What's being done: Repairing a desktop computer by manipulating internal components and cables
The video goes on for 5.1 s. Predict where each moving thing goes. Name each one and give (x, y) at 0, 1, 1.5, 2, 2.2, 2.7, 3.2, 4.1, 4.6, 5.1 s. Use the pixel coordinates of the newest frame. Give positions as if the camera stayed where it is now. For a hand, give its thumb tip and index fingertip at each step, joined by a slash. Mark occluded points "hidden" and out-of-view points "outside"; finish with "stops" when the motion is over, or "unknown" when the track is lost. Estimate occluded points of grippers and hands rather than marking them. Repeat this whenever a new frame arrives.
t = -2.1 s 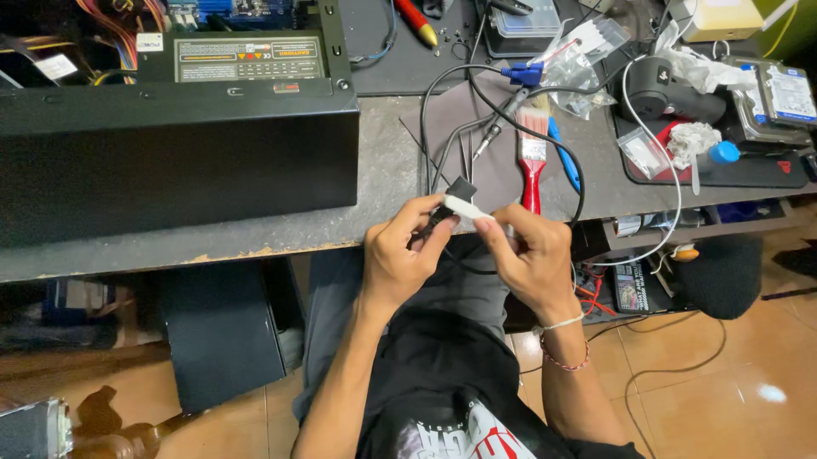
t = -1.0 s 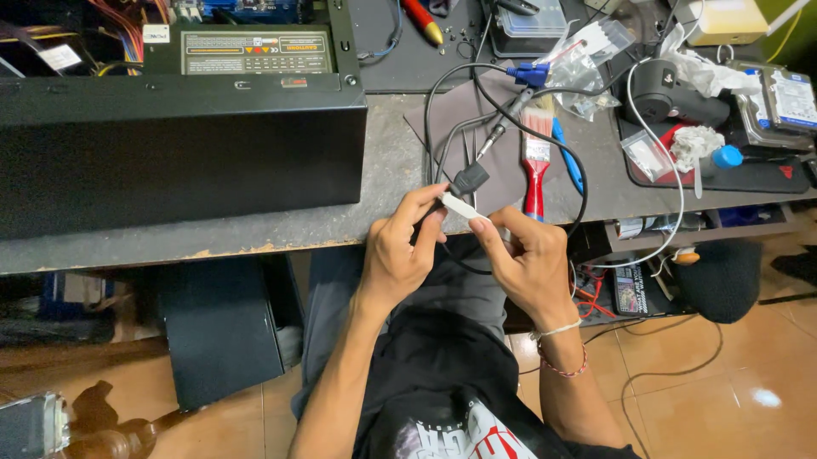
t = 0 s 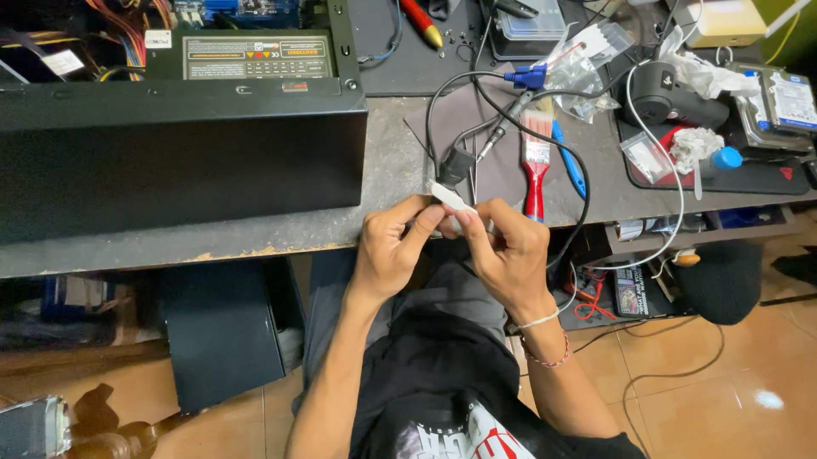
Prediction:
black power cable with plug: (456, 166) (486, 183) (460, 194) (460, 211) (455, 210) (449, 235) (457, 218) (453, 211) (472, 222) (456, 202)
white toothbrush: (457, 204) (468, 204) (492, 205) (498, 203) (480, 223) (476, 232) (466, 238) (488, 226) (491, 220) (491, 218)
left hand: (444, 207)/(453, 221) (456, 205)/(450, 201) (449, 213)/(454, 193) (449, 227)/(441, 214) (445, 225)/(441, 218) (440, 227)/(428, 230) (447, 235)/(435, 222) (460, 232)/(428, 223) (473, 238)/(449, 227) (466, 220)/(443, 216)
right hand: (463, 212)/(470, 230) (479, 213)/(486, 230) (504, 216)/(506, 231) (510, 219)/(513, 235) (492, 235)/(500, 263) (488, 238)/(499, 267) (475, 243)/(488, 271) (501, 232)/(516, 260) (503, 226)/(515, 256) (503, 224)/(511, 252)

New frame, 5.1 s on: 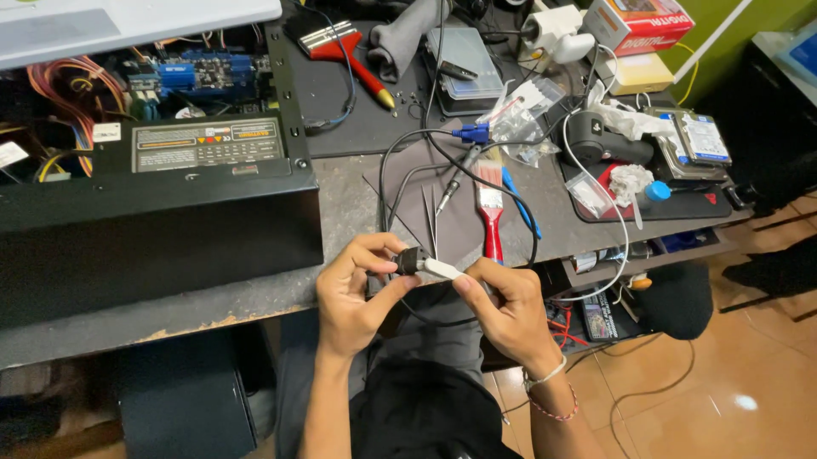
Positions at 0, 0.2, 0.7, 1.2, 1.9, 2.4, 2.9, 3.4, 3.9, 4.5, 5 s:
black power cable with plug: (410, 260) (426, 280) (417, 276) (415, 276) (407, 267) (411, 275) (421, 266) (428, 263) (423, 260) (423, 256) (428, 250)
white toothbrush: (446, 270) (441, 273) (441, 276) (440, 273) (439, 275) (443, 267) (463, 256) (456, 254) (471, 244) (468, 246) (432, 269)
left hand: (421, 276)/(399, 274) (436, 294)/(413, 288) (428, 293)/(403, 284) (427, 292)/(402, 284) (422, 282)/(409, 253) (426, 289)/(413, 261) (430, 282)/(405, 244) (423, 273)/(404, 242) (425, 271)/(399, 245) (418, 265)/(409, 256) (417, 264)/(409, 256)
right hand: (458, 276)/(468, 302) (453, 277)/(463, 300) (450, 280)/(461, 305) (451, 277)/(459, 302) (450, 281)/(460, 304) (456, 275)/(464, 298) (477, 266)/(485, 284) (467, 267)/(479, 282) (483, 257)/(492, 274) (478, 259)/(485, 275) (444, 279)/(455, 293)

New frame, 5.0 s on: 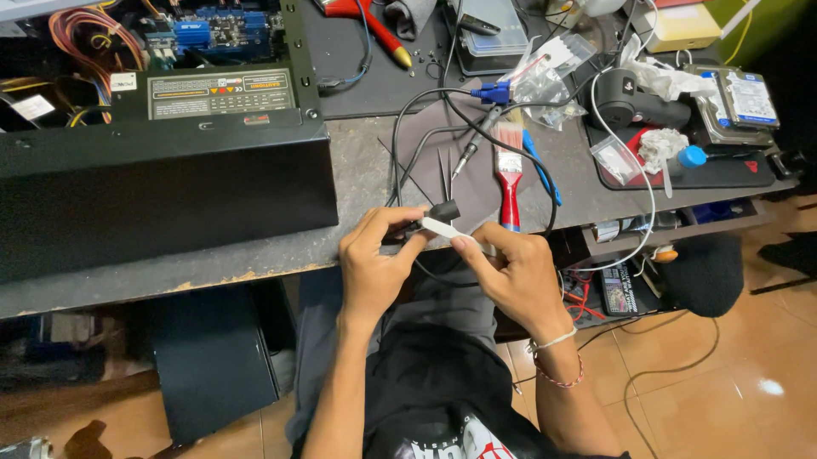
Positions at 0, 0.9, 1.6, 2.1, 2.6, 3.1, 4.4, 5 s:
white toothbrush: (447, 232) (459, 222) (470, 214) (462, 216) (445, 234) (454, 230) (449, 229) (446, 230)
left hand: (432, 226)/(423, 216) (437, 233)/(431, 213) (424, 228)/(422, 212) (424, 228)/(423, 213) (442, 240)/(430, 209) (431, 238)/(426, 220) (436, 242)/(427, 230) (429, 230)/(415, 226)
right hand: (459, 242)/(470, 257) (471, 233)/(479, 255) (479, 226)/(487, 246) (472, 229)/(479, 252) (456, 242)/(467, 263) (465, 237)/(478, 261) (459, 237)/(474, 260) (458, 239)/(468, 259)

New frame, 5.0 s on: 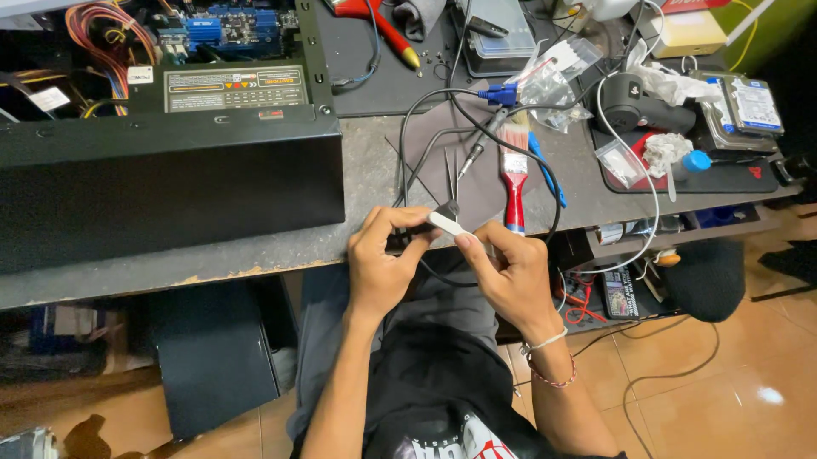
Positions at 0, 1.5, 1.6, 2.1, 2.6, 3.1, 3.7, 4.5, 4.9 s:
black power cable with plug: (446, 212) (454, 220) (455, 217) (467, 219) (419, 208) (417, 216) (395, 243) (411, 252) (419, 259)
white toothbrush: (452, 228) (440, 236) (444, 231) (454, 227) (452, 226) (451, 233) (430, 238) (440, 244) (444, 244)
left hand: (435, 228)/(422, 223) (441, 239)/(434, 222) (442, 237)/(433, 218) (445, 237)/(432, 208) (425, 225)/(420, 191) (432, 231)/(415, 199) (418, 244)/(401, 218) (433, 246)/(423, 229) (440, 252)/(434, 240)
right hand: (464, 237)/(473, 257) (451, 243)/(461, 263) (456, 238)/(466, 258) (463, 235)/(473, 252) (459, 232)/(471, 250) (459, 239)/(469, 257) (441, 245)/(448, 267) (451, 248)/(456, 272) (452, 245)/(456, 272)

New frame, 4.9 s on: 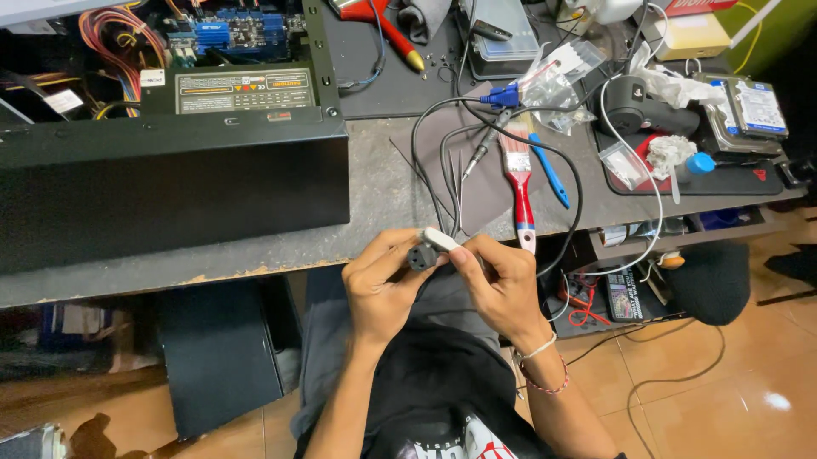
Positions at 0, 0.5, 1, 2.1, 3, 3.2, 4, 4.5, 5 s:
black power cable with plug: (421, 256) (413, 243) (424, 254) (408, 257) (411, 256) (404, 257) (396, 248) (420, 253) (397, 244)
white toothbrush: (446, 242) (443, 253) (445, 247) (441, 247) (447, 239) (443, 243) (447, 245) (466, 259) (457, 252)
left hand: (442, 250)/(436, 238) (434, 242)/(422, 218) (449, 250)/(441, 237) (439, 250)/(421, 234) (439, 248)/(422, 233) (428, 246)/(410, 233) (422, 241)/(405, 234) (447, 251)/(428, 243) (423, 243)/(411, 238)
right hand: (453, 243)/(458, 270) (453, 256)/(460, 275) (454, 250)/(463, 272) (450, 250)/(460, 271) (458, 248)/(465, 270) (456, 250)/(468, 273) (461, 253)/(474, 273) (452, 262)/(468, 262) (463, 256)/(476, 254)

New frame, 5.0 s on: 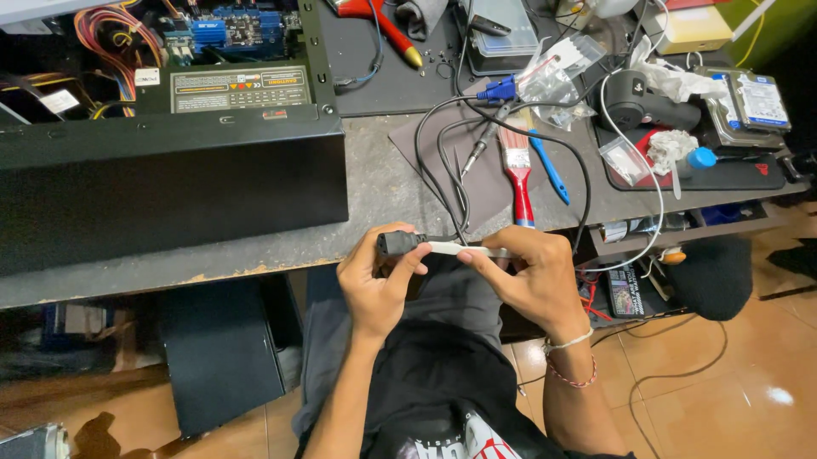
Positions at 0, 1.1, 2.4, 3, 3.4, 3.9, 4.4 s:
black power cable with plug: (397, 242) (404, 248) (315, 254) (383, 243) (374, 258) (340, 275) (333, 265)
white toothbrush: (457, 250) (452, 252) (496, 217) (466, 235) (466, 233) (488, 242) (515, 220)
left hand: (423, 241)/(410, 236) (432, 251)/(418, 232) (351, 257)/(342, 245) (408, 240)/(415, 245) (402, 247)/(408, 251) (371, 265)/(369, 263) (367, 260)/(361, 258)
right hand: (463, 254)/(476, 252) (462, 254)/(480, 276) (477, 234)/(485, 222) (454, 241)/(460, 226) (458, 241)/(463, 226) (471, 258)/(485, 236) (507, 223)/(499, 216)

